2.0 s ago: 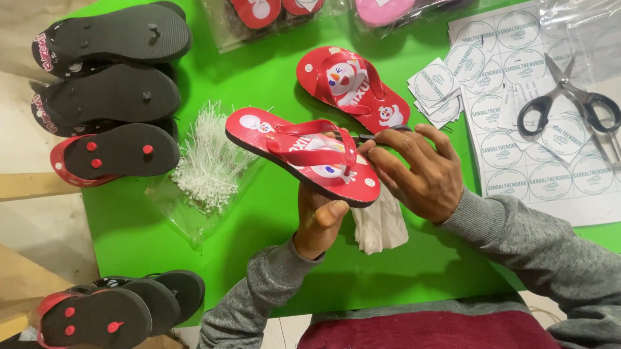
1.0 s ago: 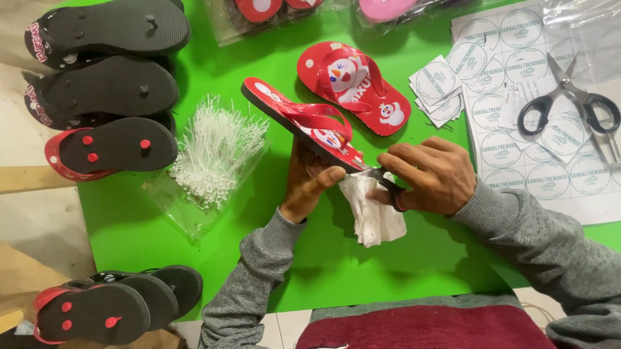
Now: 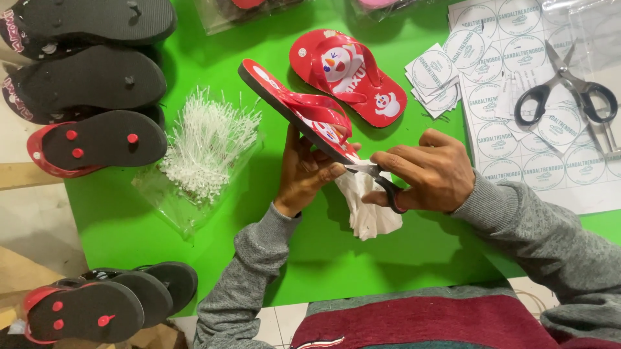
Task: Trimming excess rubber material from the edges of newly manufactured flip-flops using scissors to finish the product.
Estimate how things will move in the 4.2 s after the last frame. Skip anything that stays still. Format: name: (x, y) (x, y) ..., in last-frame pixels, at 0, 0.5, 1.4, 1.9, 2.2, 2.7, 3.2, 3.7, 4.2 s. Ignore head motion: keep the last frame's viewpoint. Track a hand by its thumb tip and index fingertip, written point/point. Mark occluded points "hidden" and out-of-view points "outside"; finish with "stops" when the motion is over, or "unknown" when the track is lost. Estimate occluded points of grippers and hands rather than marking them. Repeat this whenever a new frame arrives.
red snowman flip-flop with black sole: (299, 113) (301, 110) (303, 115) (302, 118) (302, 118) (290, 119) (284, 118) (296, 118) (300, 116)
black-handled scissors with red trim: (380, 178) (381, 181) (380, 182) (380, 182) (382, 181) (388, 171) (396, 156) (382, 180) (382, 181)
left hand: (344, 170)/(313, 113) (345, 169)/(316, 113) (350, 176)/(319, 117) (353, 179)/(320, 119) (352, 177)/(318, 118) (336, 169)/(308, 110) (326, 168)/(306, 110) (345, 174)/(308, 110) (351, 176)/(316, 114)
right hand: (362, 192)/(376, 163) (362, 198)/(374, 166) (361, 196)/(370, 163) (363, 193)/(371, 161) (364, 190)/(374, 164) (372, 175)/(372, 149) (386, 154)/(383, 134) (368, 190)/(360, 152) (363, 190)/(357, 154)

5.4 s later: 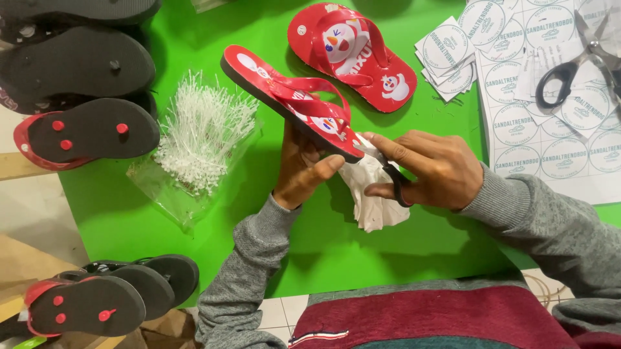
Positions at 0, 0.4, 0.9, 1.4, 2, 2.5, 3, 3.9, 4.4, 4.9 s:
red snowman flip-flop with black sole: (292, 104) (293, 97) (301, 103) (304, 103) (310, 103) (312, 106) (318, 107) (322, 110) (325, 114) (325, 116)
left hand: (344, 161)/(315, 101) (344, 162)/(314, 99) (352, 167)/(319, 102) (362, 168)/(322, 102) (369, 173)/(326, 107) (370, 174)/(330, 110) (376, 177)/(334, 113) (375, 178)/(337, 119) stops
right hand: (367, 184)/(365, 141) (369, 181)/(360, 146) (369, 179)/(361, 143) (369, 179)/(363, 142) (367, 183)/(361, 142) (368, 184)/(362, 143) (366, 180)/(365, 144) (366, 180)/(369, 147) (374, 180)/(373, 148) (378, 175)/(374, 149)

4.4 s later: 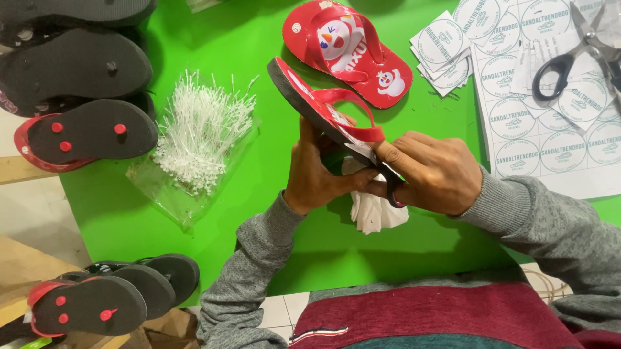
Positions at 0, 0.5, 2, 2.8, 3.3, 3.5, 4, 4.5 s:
red snowman flip-flop with black sole: (321, 110) (322, 112) (314, 83) (296, 99) (298, 98) (297, 97) (302, 99) (312, 97)
left hand: (374, 176)/(336, 121) (373, 173)/(332, 119) (295, 159)/(337, 117) (352, 164)/(321, 104) (354, 164)/(325, 104) (354, 164)/(323, 105) (363, 165)/(327, 117) (368, 161)/(328, 108)
right hand: (372, 176)/(370, 144) (376, 170)/(371, 144) (362, 184)/(366, 138) (364, 179)/(363, 141) (365, 180)/(363, 140) (363, 184)/(362, 140) (361, 180)/(365, 135) (365, 169)/(370, 134)

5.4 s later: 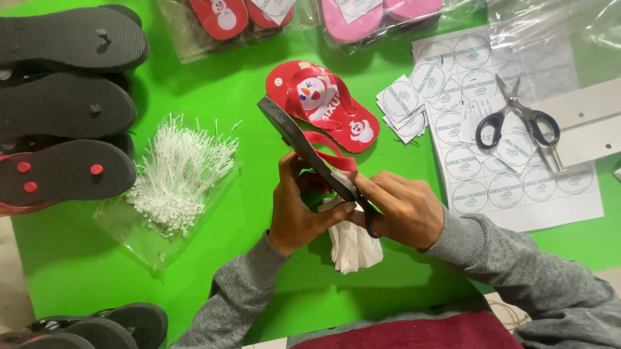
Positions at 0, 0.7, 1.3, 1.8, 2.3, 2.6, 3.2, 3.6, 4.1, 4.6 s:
red snowman flip-flop with black sole: (309, 148) (341, 146) (329, 150) (304, 165) (279, 153) (280, 151) (284, 150) (285, 152) (293, 153) (300, 155)
black-handled scissors with red trim: (363, 202) (407, 165) (417, 131) (382, 164) (365, 195) (362, 201) (356, 201) stops
left hand: (355, 208)/(306, 150) (320, 219)/(323, 146) (307, 201)/(314, 178) (317, 203)/(305, 159) (294, 178)/(274, 135) (296, 172)/(276, 138) (304, 176)/(285, 145) (313, 184)/(286, 144) (326, 192)/(298, 151) (330, 196)/(304, 153)
right hand: (351, 204)/(347, 178) (371, 174)/(389, 130) (387, 146)/(389, 113) (358, 177)/(352, 163) (351, 200)/(349, 172) (347, 210)/(344, 178) (348, 206)/(338, 179) (343, 209)/(335, 179) (339, 207)/(333, 177) (338, 207)/(334, 178)

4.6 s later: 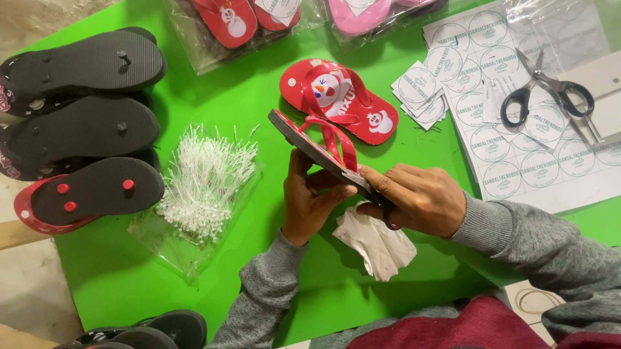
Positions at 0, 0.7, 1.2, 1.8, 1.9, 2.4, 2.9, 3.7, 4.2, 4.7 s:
red snowman flip-flop with black sole: (320, 152) (330, 151) (325, 148) (333, 161) (333, 167) (286, 153) (288, 152) (293, 146) stops
black-handled scissors with red trim: (378, 196) (383, 195) (398, 162) (391, 163) (389, 167) (388, 192) (382, 195) (383, 189) stops
left hand: (355, 190)/(325, 150) (351, 184)/(322, 149) (334, 174)/(323, 151) (347, 200)/(333, 144) (345, 207)/(338, 153) (326, 176)/(308, 140) (334, 174)/(306, 140) (350, 184)/(304, 134) (350, 184)/(305, 133) (354, 187)/(312, 137)
right hand: (364, 200)/(358, 172) (362, 208)/(359, 166) (373, 187)/(368, 142) (380, 193)/(363, 158) (380, 197)/(360, 162) (373, 205)/(369, 169) (368, 204)/(358, 173) (372, 201)/(364, 168) (372, 195)/(361, 169) (368, 201)/(359, 169)

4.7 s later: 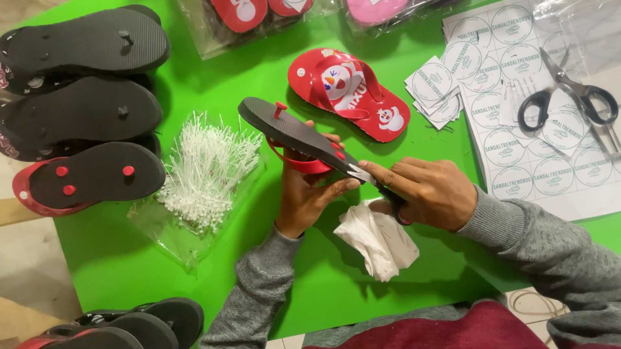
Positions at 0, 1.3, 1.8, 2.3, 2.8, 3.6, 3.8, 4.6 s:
red snowman flip-flop with black sole: (301, 141) (303, 143) (308, 146) (312, 144) (305, 144) (290, 135) stops
left hand: (359, 185)/(319, 131) (356, 183)/(319, 128) (359, 186)/(322, 129) (364, 188)/(328, 132) (355, 184)/(320, 127) (323, 172)/(307, 125) (323, 173)/(305, 123) (339, 176)/(304, 123)

